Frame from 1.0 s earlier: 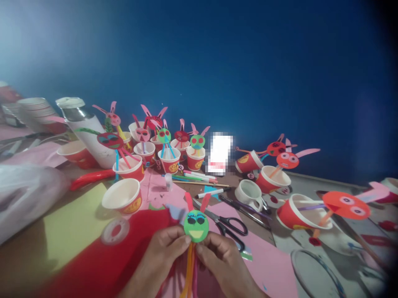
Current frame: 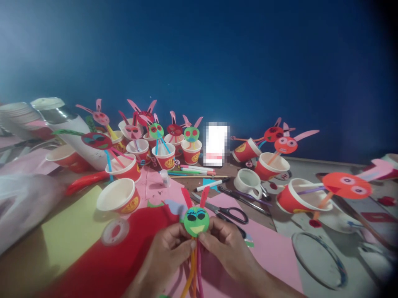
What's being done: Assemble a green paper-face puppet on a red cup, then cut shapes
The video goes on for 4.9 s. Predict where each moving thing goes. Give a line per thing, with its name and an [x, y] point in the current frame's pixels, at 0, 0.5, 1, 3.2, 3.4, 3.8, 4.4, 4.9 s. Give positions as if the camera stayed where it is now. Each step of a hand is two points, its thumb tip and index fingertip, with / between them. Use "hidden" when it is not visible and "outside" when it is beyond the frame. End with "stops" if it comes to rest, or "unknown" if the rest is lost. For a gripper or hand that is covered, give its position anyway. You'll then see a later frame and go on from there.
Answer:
green paper-face puppet with red ears and straw legs: [197, 222] [196, 222] [196, 223] [167, 205] [167, 204] stops
left hand: [200, 239]/[197, 241] [202, 242]/[201, 239] [198, 237]/[196, 239] [170, 218]/[177, 210] [170, 216]/[175, 211] [171, 214]/[177, 210] [176, 219]/[176, 228] [175, 219]/[176, 226]

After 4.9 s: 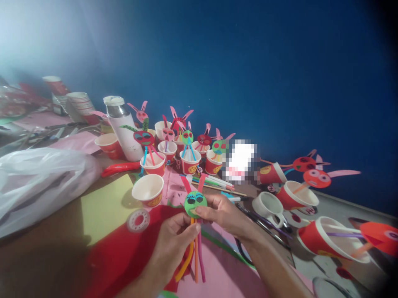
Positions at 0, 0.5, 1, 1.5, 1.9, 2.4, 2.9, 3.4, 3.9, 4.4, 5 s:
green paper-face puppet with red ears and straw legs: [195, 204] [194, 204] [192, 202] [195, 201] [196, 199] [201, 196] [206, 190] [204, 192] [204, 193] [206, 190] [205, 189]
left hand: [200, 223]/[199, 230] [200, 221]/[198, 229] [198, 219]/[197, 226] [200, 221]/[199, 228] [199, 224]/[198, 229] [203, 221]/[202, 222] [199, 218]/[199, 224] [205, 225]/[202, 231] [209, 230]/[204, 235] [204, 225]/[205, 223] [195, 223]/[199, 212]
right hand: [195, 209]/[193, 213] [197, 202]/[193, 210] [197, 218]/[192, 215] [199, 216]/[195, 215] [199, 215]/[194, 212] [198, 204]/[197, 206] [202, 198]/[200, 199] [201, 201]/[202, 204] [202, 200]/[203, 204] [203, 197]/[206, 202] [203, 196]/[203, 200]

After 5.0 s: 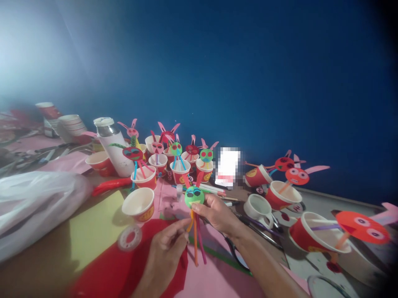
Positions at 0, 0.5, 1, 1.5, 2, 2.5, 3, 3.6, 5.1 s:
green paper-face puppet with red ears and straw legs: [194, 198] [194, 198] [195, 199] [193, 199] [193, 201] [182, 219] [177, 221] [180, 217] [184, 209]
left hand: [186, 234]/[190, 222] [187, 233]/[191, 224] [189, 233]/[192, 229] [191, 231]/[191, 236] [190, 230]/[191, 233] [178, 218]/[184, 213] [176, 220]/[176, 227] [174, 217]/[176, 222] [192, 233]/[189, 236]
right hand: [191, 204]/[192, 209] [191, 207]/[193, 208] [193, 211]/[199, 212] [190, 212]/[194, 211] [190, 213]/[192, 214] [183, 235]/[176, 234] [177, 237]/[173, 236] [180, 227]/[176, 230] [182, 219]/[181, 219]

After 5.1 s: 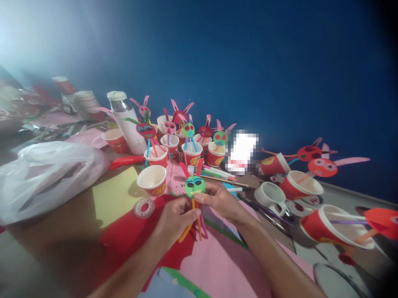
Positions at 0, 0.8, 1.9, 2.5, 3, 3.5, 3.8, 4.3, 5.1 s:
green paper-face puppet with red ears and straw legs: [195, 187] [182, 178] [178, 177] [174, 175] [179, 177] [183, 179] [181, 177] [181, 177] [140, 167]
left hand: [203, 209]/[199, 211] [194, 201]/[191, 201] [188, 195]/[185, 202] [186, 194]/[184, 200] [188, 197]/[188, 200] [191, 200]/[188, 206] [188, 197]/[189, 202] [190, 197]/[189, 204] [152, 193]/[154, 188]
right hand: [194, 196]/[192, 196] [193, 209]/[199, 214] [198, 206]/[194, 214] [193, 204]/[193, 212] [190, 212]/[196, 215] [194, 213]/[198, 223] [193, 217]/[200, 220] [194, 198]/[195, 207] [191, 202]/[191, 205]

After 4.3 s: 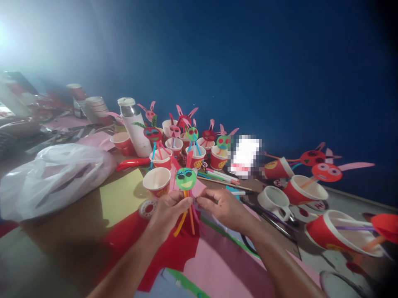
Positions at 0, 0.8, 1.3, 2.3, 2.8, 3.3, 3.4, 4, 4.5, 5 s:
green paper-face puppet with red ears and straw legs: [186, 179] [148, 168] [95, 148] [130, 144] [141, 156] [156, 167] [157, 168] [158, 169] [158, 175] [163, 171]
red paper cup with holes in its base: [157, 182] [157, 182] [157, 182] [151, 179] [158, 191] [167, 200] [167, 200] [169, 199] [171, 200] [172, 199]
left hand: [194, 198]/[193, 206] [159, 193]/[161, 189] [121, 168]/[117, 162] [143, 162]/[144, 153] [150, 172]/[153, 168] [162, 181]/[166, 176] [162, 181]/[166, 177] [165, 183]/[167, 181] [165, 186]/[167, 188] [168, 187]/[170, 186]
right hand: [198, 200]/[199, 208] [196, 203]/[196, 206] [186, 209]/[185, 213] [152, 192]/[162, 157] [161, 206]/[176, 168] [169, 212]/[183, 177] [169, 212]/[185, 177] [171, 213]/[187, 178] stops

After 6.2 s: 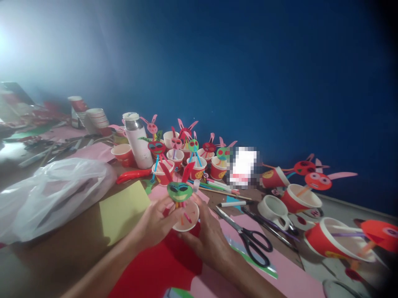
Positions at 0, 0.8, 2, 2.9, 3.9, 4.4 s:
green paper-face puppet with red ears and straw legs: [180, 192] [172, 188] [173, 197] [171, 199] [176, 206] [177, 208]
red paper cup with holes in its base: [186, 217] [181, 224] [181, 224] [188, 218] [190, 217] [191, 217]
left hand: [182, 208]/[187, 203] [179, 204]/[184, 198] [185, 210]/[189, 211] [184, 212]/[185, 213] [183, 211]/[185, 212] [185, 208]/[185, 205]
right hand: [183, 230]/[191, 194] [186, 211]/[185, 214] [199, 216]/[201, 198] [193, 235]/[195, 202] [192, 234]/[195, 201] [203, 220]/[198, 205]

